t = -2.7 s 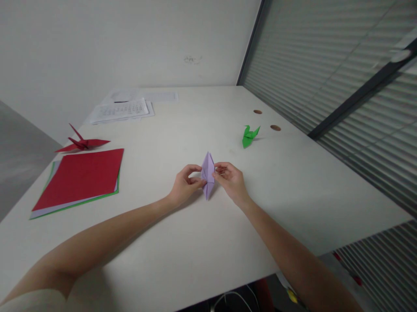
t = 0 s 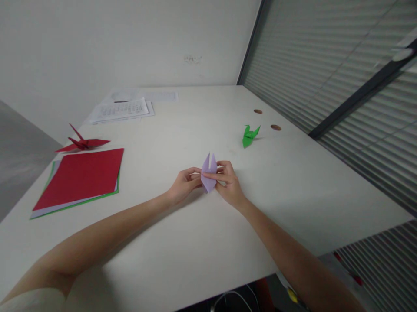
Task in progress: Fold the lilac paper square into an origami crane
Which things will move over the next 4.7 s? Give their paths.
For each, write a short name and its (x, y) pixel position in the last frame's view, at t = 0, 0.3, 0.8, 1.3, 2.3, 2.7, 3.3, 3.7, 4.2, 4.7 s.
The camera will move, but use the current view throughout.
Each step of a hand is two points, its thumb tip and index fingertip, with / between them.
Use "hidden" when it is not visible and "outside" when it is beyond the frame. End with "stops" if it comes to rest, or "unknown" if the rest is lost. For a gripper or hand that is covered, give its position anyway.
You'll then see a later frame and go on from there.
left hand: (208, 177)/(207, 176) (209, 178)/(211, 176) (209, 179)/(213, 171) (208, 177)/(211, 172) (209, 179)/(209, 174) (210, 178)/(209, 180) (207, 176)/(207, 178) (207, 177)/(205, 181) (213, 186)/(212, 181) (214, 187)/(212, 189)
right hand: (208, 179)/(204, 175) (209, 179)/(204, 179) (212, 177)/(206, 171) (208, 175)/(210, 171) (207, 176)/(210, 174) (207, 176)/(209, 174) (206, 176)/(210, 179) (207, 177)/(210, 179) (208, 175)/(212, 178) (210, 172)/(214, 176)

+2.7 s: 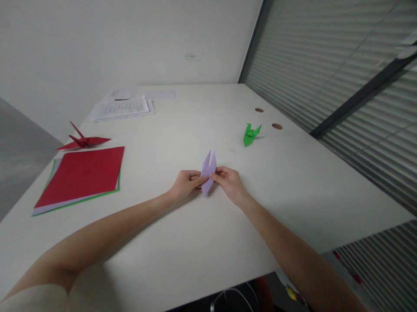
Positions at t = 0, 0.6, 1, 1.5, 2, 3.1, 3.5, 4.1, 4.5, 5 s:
left hand: (211, 177)/(210, 178) (208, 174)/(208, 176) (208, 175)/(206, 180) (214, 185)/(213, 179) (215, 185)/(213, 187) (206, 174)/(201, 178) stops
right hand: (208, 174)/(210, 172) (207, 174)/(210, 177) (208, 175)/(211, 177) (209, 173)/(213, 176) (211, 170)/(215, 174) (205, 176)/(212, 181) (206, 177)/(214, 183) stops

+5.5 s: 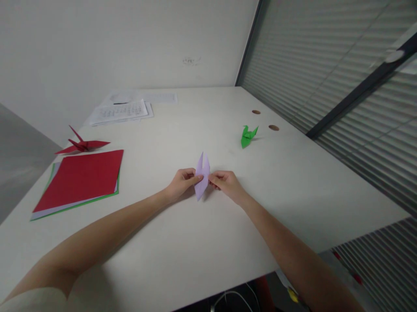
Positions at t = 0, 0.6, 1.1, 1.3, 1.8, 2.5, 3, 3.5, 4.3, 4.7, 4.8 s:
lilac origami paper crane: (203, 177) (202, 182) (200, 183) (199, 184) (201, 194) (196, 196) stops
left hand: (204, 177)/(201, 181) (203, 175)/(202, 168) (202, 176)/(202, 173) (202, 176)/(203, 172) (208, 186)/(206, 186) (209, 186)/(205, 186) (209, 187)/(206, 186) (208, 180)/(205, 183) (207, 177)/(205, 179) stops
right hand: (206, 177)/(209, 184) (210, 172)/(210, 175) (212, 172)/(210, 171) (212, 173)/(210, 170) (211, 182)/(213, 170) (213, 181)/(211, 179) (211, 181)/(209, 181) (208, 178)/(204, 180) (208, 178)/(205, 180) (206, 177)/(208, 175) (205, 178)/(208, 175)

